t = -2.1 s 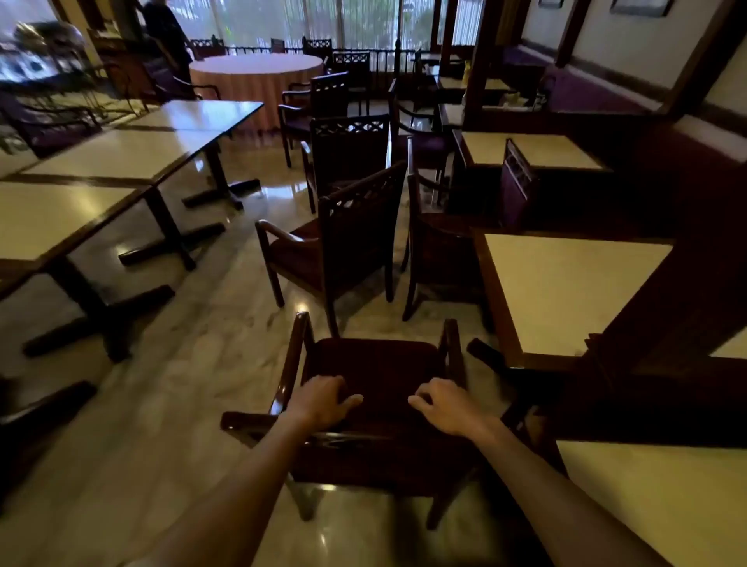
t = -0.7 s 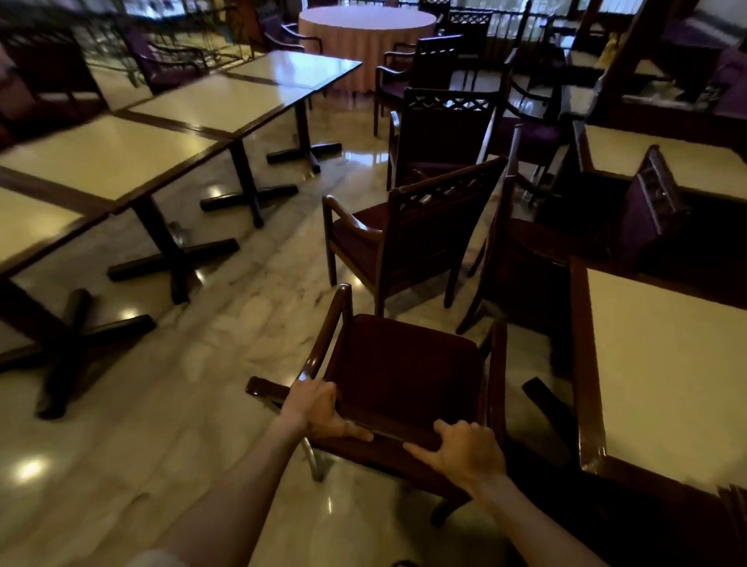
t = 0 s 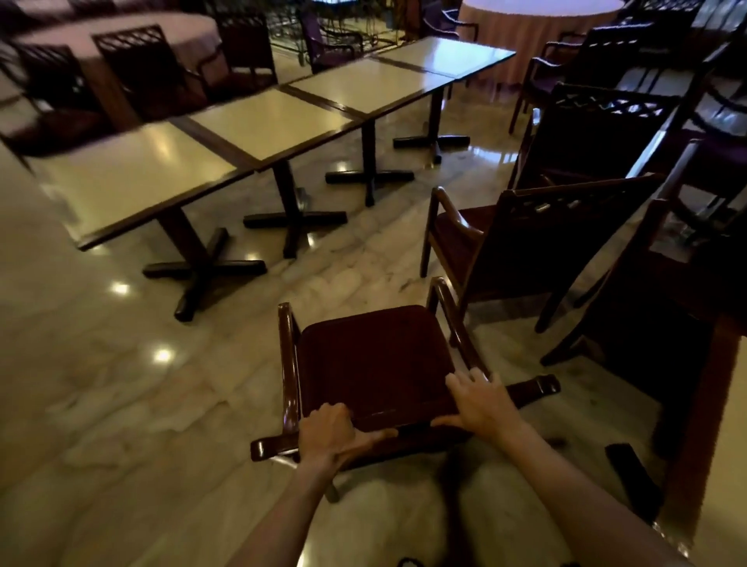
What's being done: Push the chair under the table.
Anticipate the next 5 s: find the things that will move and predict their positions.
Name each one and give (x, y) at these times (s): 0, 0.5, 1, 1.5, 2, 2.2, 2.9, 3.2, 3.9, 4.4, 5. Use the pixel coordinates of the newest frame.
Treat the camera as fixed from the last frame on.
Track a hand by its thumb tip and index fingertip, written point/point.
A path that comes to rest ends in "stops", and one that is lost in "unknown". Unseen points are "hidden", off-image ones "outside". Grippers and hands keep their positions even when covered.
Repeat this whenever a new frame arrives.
dark wooden armchair with maroon seat: (379, 386) (315, 387) (291, 364) (268, 327) (247, 289) (239, 279) (220, 258) (216, 256) (216, 260) (234, 264) (234, 264)
left hand: (399, 429)/(352, 436) (335, 411)/(297, 443) (306, 370)/(275, 386) (268, 321)/(244, 329) (239, 270)/(217, 278) (227, 258)/(207, 262) (196, 222)/(176, 227) (189, 215)/(169, 219) (186, 214)/(167, 217) (182, 156)/(171, 155) (351, 97)/(348, 89)
right hand: (429, 419)/(451, 387) (364, 394)/(376, 363) (333, 352)/(340, 328) (297, 302)/(302, 285) (267, 254)/(269, 243) (256, 240)/(258, 230) (224, 210)/(227, 202) (217, 205)/(219, 197) (214, 202)/(215, 194) (217, 141)/(212, 131) (388, 94)/(388, 82)

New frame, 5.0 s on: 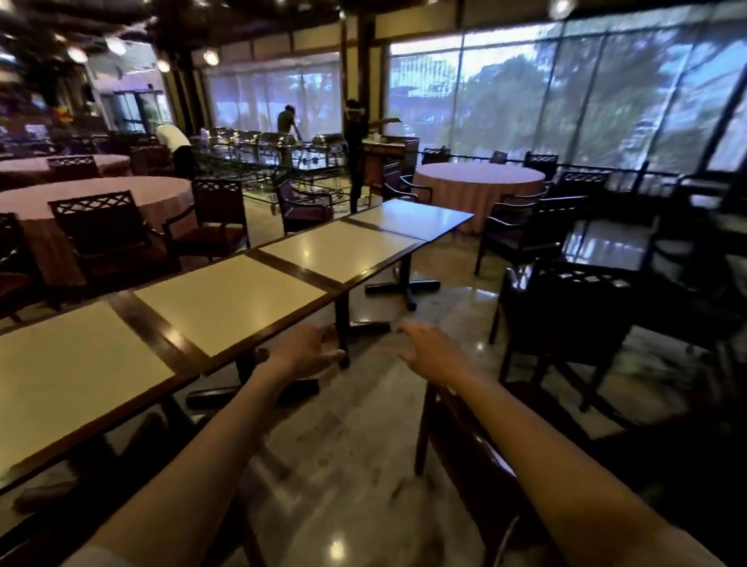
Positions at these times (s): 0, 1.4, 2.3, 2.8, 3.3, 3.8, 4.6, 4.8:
dark wooden armchair with maroon seat: (502, 462) (604, 419) (608, 419) (588, 394) (570, 404) (510, 409) (425, 380) (404, 368)
left hand: (345, 355)/(340, 337) (658, 420)/(640, 408) (665, 444)/(620, 453) (617, 417)/(589, 424) (607, 420)/(590, 438) (551, 425)/(538, 449) (441, 389)/(432, 403) (416, 377)/(408, 388)
right hand: (400, 351)/(397, 329) (708, 425)/(685, 404) (683, 436)/(679, 432) (648, 405)/(646, 403) (624, 396)/(622, 394) (555, 397)/(552, 395) (461, 367)/(462, 364) (437, 353)/(440, 349)

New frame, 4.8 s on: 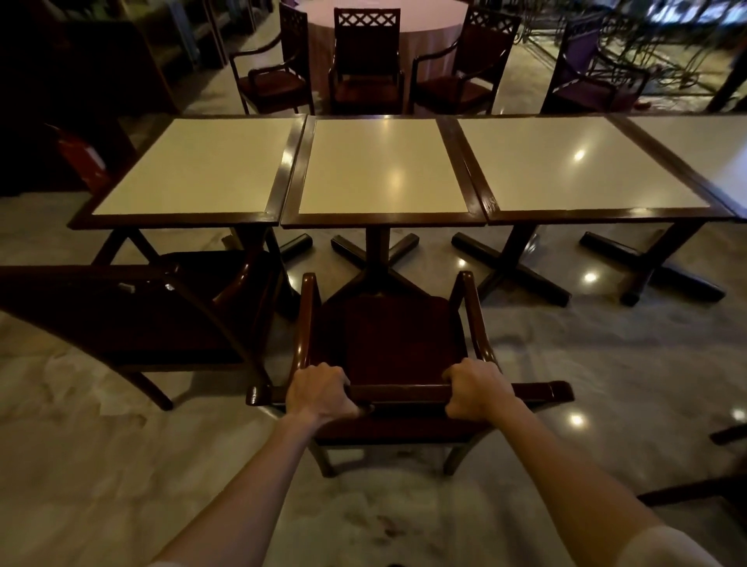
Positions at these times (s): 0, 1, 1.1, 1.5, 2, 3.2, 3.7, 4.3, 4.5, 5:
dark wooden armchair with maroon seat: (388, 374) (386, 316) (385, 313) (382, 304) (382, 302) (372, 318) stops
dark wooden armchair with maroon seat: (718, 491) (718, 491) (718, 491) (718, 491) (718, 491) (718, 491) (718, 491) outside outside outside
left hand: (372, 400)/(343, 404) (366, 298)/(345, 300) (365, 293)/(346, 295) (359, 283)/(337, 284) (361, 283)/(340, 288) outside outside outside outside outside
right hand: (447, 400)/(453, 398) (426, 297)/(431, 297) (425, 292)/(429, 292) (419, 282)/(423, 282) (417, 283)/(420, 281) outside unknown

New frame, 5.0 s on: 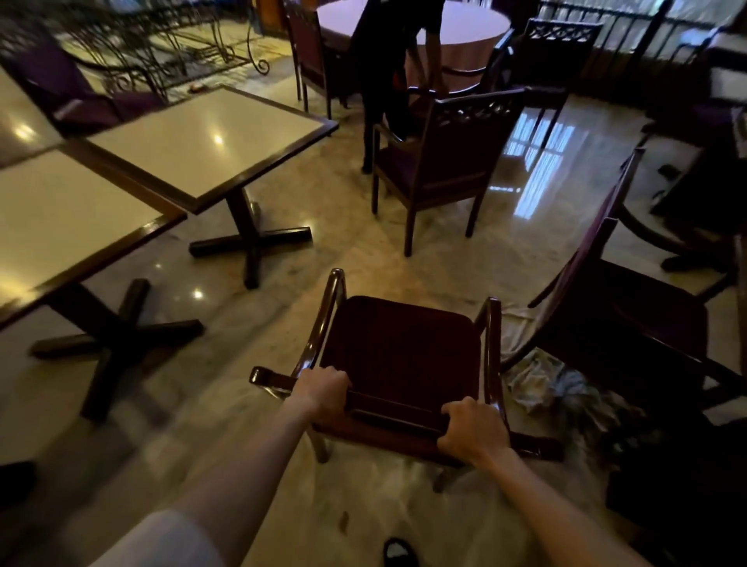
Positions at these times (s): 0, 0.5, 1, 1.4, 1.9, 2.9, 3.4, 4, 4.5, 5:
dark wooden armchair with maroon seat: (399, 380) (389, 380) (306, 402) (217, 438) (175, 425) (108, 364) (99, 356) (108, 327) stops
left hand: (348, 407)/(347, 399) (360, 426)/(356, 420) (282, 470)/(279, 472) (171, 527)/(170, 530) (109, 503)/(108, 515) (30, 388)/(26, 399) (17, 385)/(11, 392) (40, 355)/(29, 353) (26, 115)/(10, 112) (250, 63)/(239, 61)
right hand: (443, 434)/(440, 416) (460, 429)/(459, 422) (378, 419)/(374, 413) (271, 432)/(268, 425) (213, 407)/(213, 403) (125, 323)/(128, 324) (117, 319)/(122, 319) (111, 297)/(100, 290) (98, 104)/(84, 95) (300, 64)/(292, 59)

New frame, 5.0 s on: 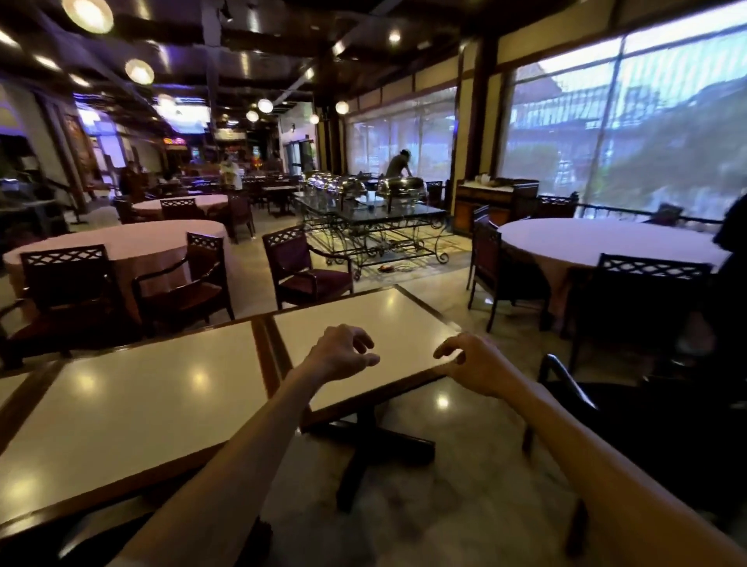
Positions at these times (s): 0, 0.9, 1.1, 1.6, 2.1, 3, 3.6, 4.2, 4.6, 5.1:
dark wooden armchair with maroon seat: (636, 438) (636, 438) (636, 438) (647, 434) (638, 436) (652, 442) (683, 466) (694, 505) (679, 532) (625, 549)
left hand: (381, 358)/(373, 348) (730, 320)/(729, 316) outside/(742, 311) (726, 366)/(713, 360) (740, 400)/(707, 395) (701, 407)/(681, 403) (681, 427)/(665, 416) (672, 458)/(663, 455) (643, 484)/(641, 488) (594, 532)/(604, 545)
right hand: (445, 368)/(436, 359) outside outside outside outside outside outside outside outside outside

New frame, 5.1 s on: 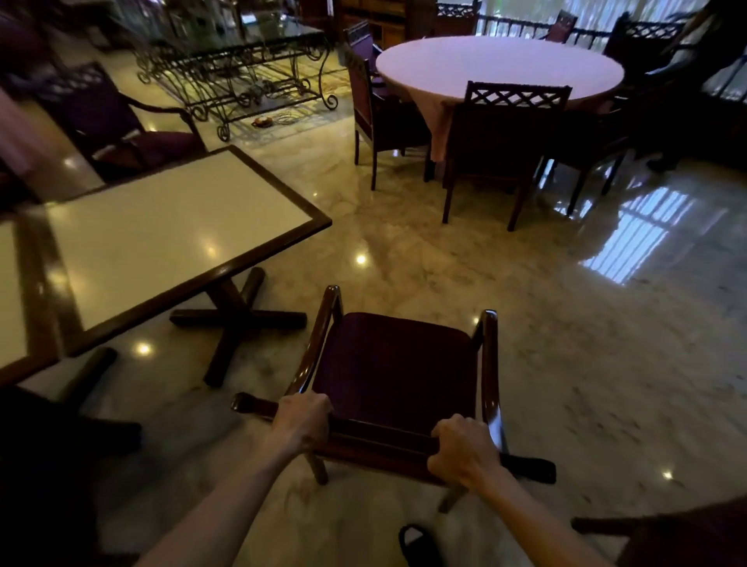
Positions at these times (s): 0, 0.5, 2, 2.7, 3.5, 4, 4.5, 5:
dark wooden armchair with maroon seat: (394, 400) (331, 405) (256, 344) (248, 331) (263, 357) (263, 357) hidden hidden
left hand: (323, 418)/(324, 430) (278, 463)/(280, 473) (254, 357)/(227, 376) (238, 338)/(215, 357) (261, 189)/(244, 187) (345, 93)/(329, 90) (341, 61)/(327, 53) (314, 42)/(301, 36)
right hand: (439, 448)/(433, 443) (395, 427)/(395, 433) (309, 319)/(304, 322) (293, 306)/(287, 308) (301, 171)/(290, 163) (378, 82)/(369, 77) (367, 54)/(359, 49) (330, 38)/(323, 34)

